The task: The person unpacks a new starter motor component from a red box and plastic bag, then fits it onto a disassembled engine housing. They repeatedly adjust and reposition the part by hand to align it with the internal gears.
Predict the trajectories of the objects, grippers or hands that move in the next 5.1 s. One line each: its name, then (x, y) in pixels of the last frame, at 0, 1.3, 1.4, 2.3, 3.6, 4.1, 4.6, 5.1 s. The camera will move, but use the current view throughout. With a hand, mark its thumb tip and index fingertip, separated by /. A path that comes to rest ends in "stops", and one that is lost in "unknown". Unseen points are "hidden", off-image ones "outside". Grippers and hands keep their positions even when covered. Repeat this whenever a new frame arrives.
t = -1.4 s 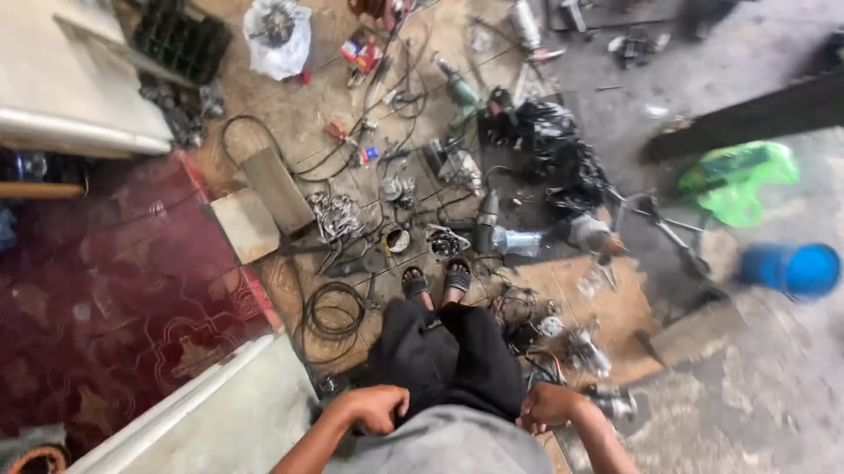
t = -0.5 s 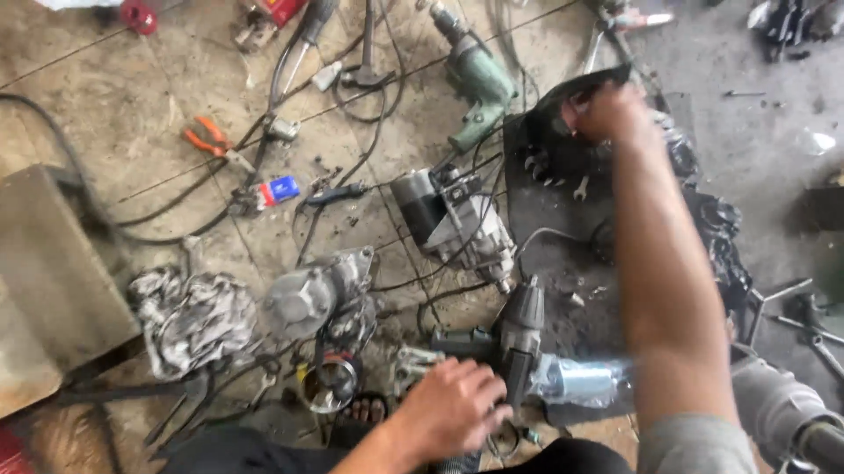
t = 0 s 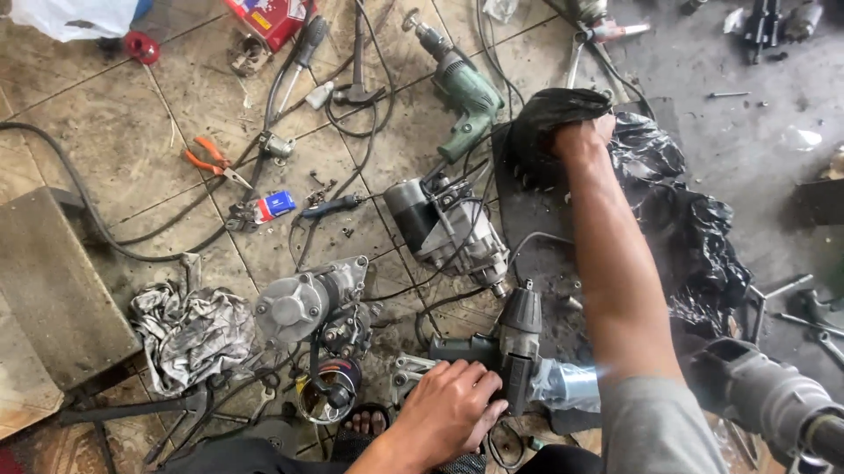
red automotive cardboard box: hidden (594, 156) (602, 156) (719, 246) (550, 338) (535, 341) (533, 338) (527, 348)
black plastic bag: (547, 129) (537, 179) (536, 187) (587, 174) (623, 288) stops
left hand: (498, 403)/(490, 391) (519, 143)/(535, 133) (515, 153)/(531, 140) (566, 164)/(602, 132) (488, 308)/(493, 297) (494, 317)/(492, 301) (488, 322)/(509, 306) (502, 281)/(501, 295)
right hand: (558, 102)/(573, 103) (572, 186)/(594, 160) (589, 191)/(610, 158) (678, 244)/(701, 210) (535, 336)/(531, 313) (525, 325)/(515, 304) (522, 332)/(506, 311) (520, 335)/(501, 323)

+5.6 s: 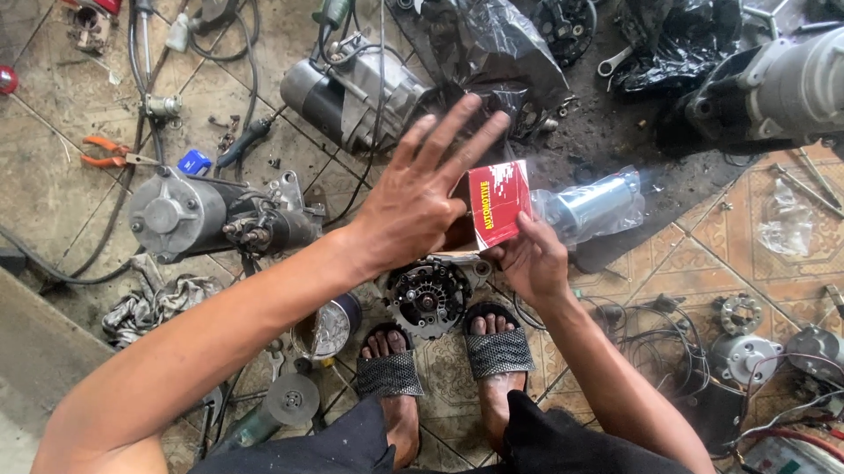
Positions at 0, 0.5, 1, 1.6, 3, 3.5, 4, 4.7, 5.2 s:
red automotive cardboard box: (496, 207) (488, 207) (474, 213) (458, 241) (616, 245) stops
black plastic bag: (492, 59) (492, 59) (492, 59) (492, 59) (499, 102) hidden hidden hidden hidden
grey finned regulator in clear wrap: hidden hidden hidden hidden (382, 196) (336, 158) (363, 160) (416, 231) (413, 237)
left hand: (453, 180)/(476, 191) (458, 180)/(473, 188) (431, 186)/(500, 206) (427, 228)/(431, 229) (381, 166)/(397, 182) (323, 126)/(358, 138) (348, 143)/(359, 131) (406, 241)/(402, 215) (386, 240)/(395, 222)
right hand: (520, 215)/(504, 186) (511, 222)/(496, 216) (508, 215)/(490, 217) (506, 210)/(478, 186) (500, 101)/(529, 83) unknown

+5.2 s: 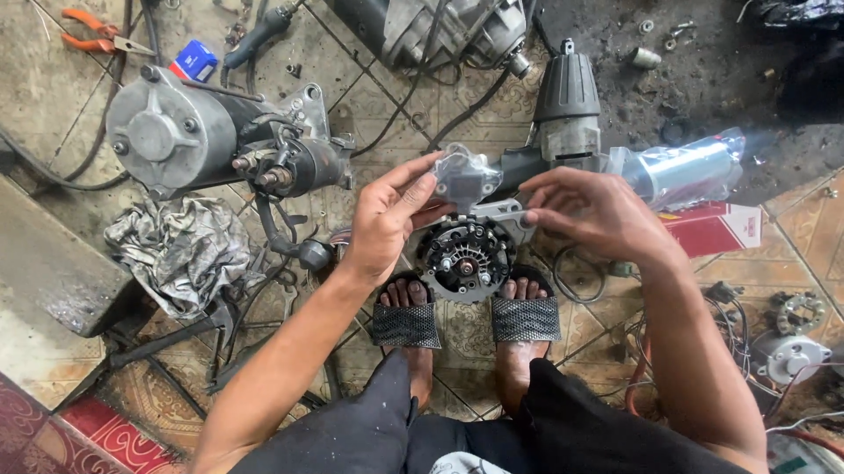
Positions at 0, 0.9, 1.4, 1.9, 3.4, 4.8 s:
grey finned regulator in clear wrap: (464, 176) (427, 179) (427, 176) (445, 174) (473, 203) (461, 170)
open round alternator housing: (466, 255) (474, 247) (472, 242) (484, 235) stops
left hand: (432, 176)/(443, 153) (407, 190)/(409, 160) (393, 181)/(407, 149) (426, 192)/(413, 150) (452, 219)/(452, 185) (443, 184)/(440, 156)
right hand: (535, 221)/(528, 192) (521, 209)/(520, 216) (521, 192)/(521, 210) (548, 173)/(542, 162) (583, 91)/(582, 66) outside

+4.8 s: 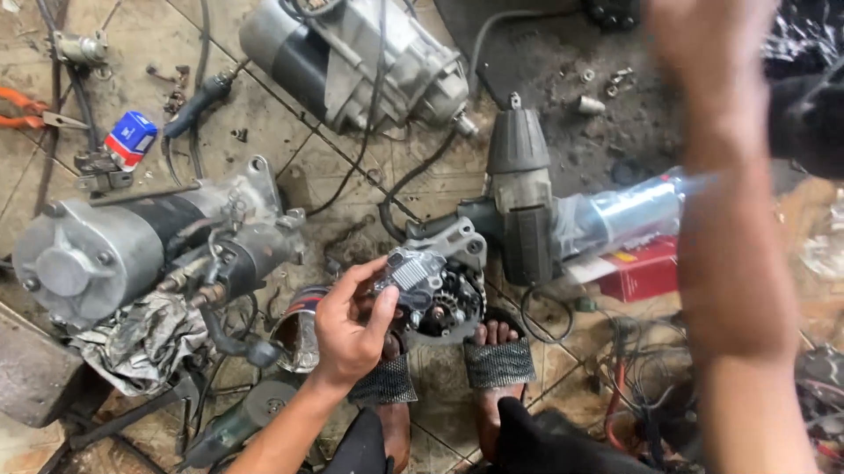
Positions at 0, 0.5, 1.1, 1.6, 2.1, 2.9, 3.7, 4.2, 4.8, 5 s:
grey finned regulator in clear wrap: (411, 276) (409, 311) (417, 331) (417, 327) (404, 311) (378, 297) (391, 307) (404, 314) (409, 328) (411, 334)
grey impact wrench: (518, 198) (519, 241) (513, 257) stops
metal cylinder in clear bag: (624, 215) (624, 215) (623, 255) (631, 270) (596, 300) stops
left hand: (394, 295)/(388, 264) (390, 330)/(383, 298) (398, 346)/(393, 315) (402, 337)/(399, 306) (384, 326)/(384, 298) (358, 311)/(354, 283) (375, 327)/(371, 293) (391, 329)/(383, 298) (399, 350)/(389, 304) (401, 359)/(393, 310)
right hand: outside/(641, 3) (502, 199)/(538, 143) (596, 264)/(622, 251) (622, 289)/(636, 301) (628, 143)/(631, 133) (511, 288)/(505, 281) (467, 349)/(463, 341) (453, 329)/(449, 325) (463, 316)/(458, 313) (460, 316)/(455, 312)

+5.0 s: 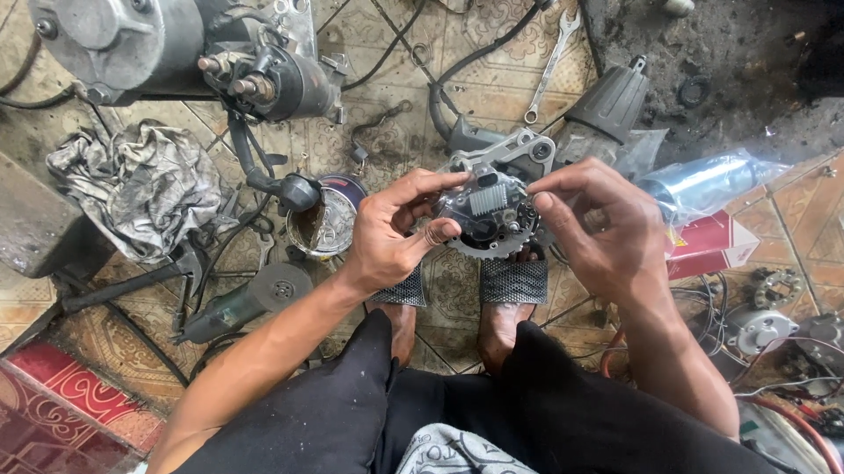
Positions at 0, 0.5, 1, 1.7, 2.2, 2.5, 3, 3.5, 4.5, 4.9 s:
grey finned regulator in clear wrap: (484, 201) (486, 203) (480, 188) (483, 188) (478, 215) (478, 212) (457, 196) (434, 185) (445, 188) (450, 186)
left hand: (469, 226)/(465, 173) (468, 222)/(469, 174) (459, 216)/(459, 167) (463, 208)/(465, 164) (465, 226)/(463, 196) (462, 226)/(464, 194) (436, 200)/(446, 175) (391, 149)/(429, 144) (429, 165)/(447, 154) (433, 176)/(454, 150)
right hand: (541, 194)/(534, 191) (538, 194)/(533, 192) (733, 61)/(736, 63) (500, 218)/(492, 140) (496, 235)/(484, 175) (493, 237)/(486, 179) (472, 68)/(462, 53) (428, 60)/(435, 42) (496, 222)/(487, 201) (484, 233)/(471, 207)

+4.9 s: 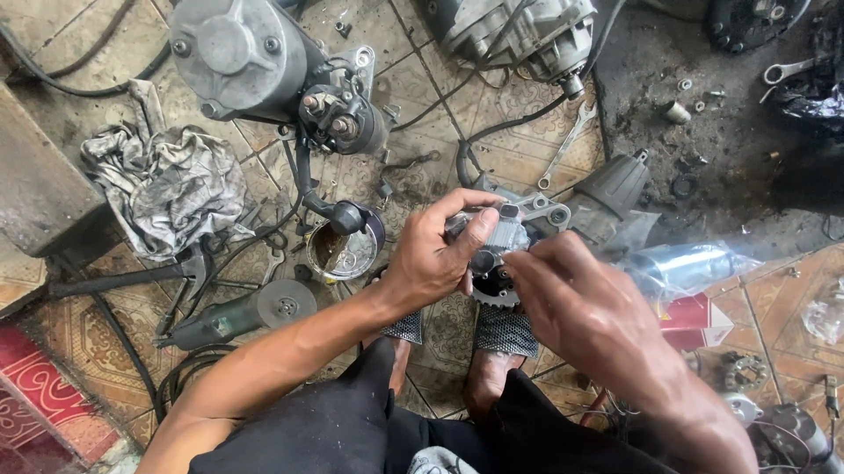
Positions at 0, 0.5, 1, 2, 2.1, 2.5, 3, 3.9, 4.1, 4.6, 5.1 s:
grey finned regulator in clear wrap: (498, 234) (495, 234) (500, 226) (490, 203) (490, 211) (505, 232) (520, 251) (513, 265) (520, 270) (601, 203) (575, 196)
left hand: (491, 224)/(503, 205) (488, 217)/(499, 201) (493, 211)/(503, 194) (473, 178)/(481, 177) (470, 181)/(486, 181) (491, 195)/(502, 197) (504, 258)/(510, 250) (476, 239)/(511, 263) (503, 245)/(510, 274) (485, 251)/(491, 284) (480, 165)/(497, 150)
right hand: (515, 279)/(509, 255) (532, 270)/(525, 255) (519, 269)/(511, 256) (537, 186)/(535, 176) (542, 186)/(527, 162) (513, 236)/(516, 214) (523, 252)/(522, 232) (525, 247)/(513, 235) (528, 247)/(510, 239) (602, 204)/(591, 187) (609, 204)/(607, 181)

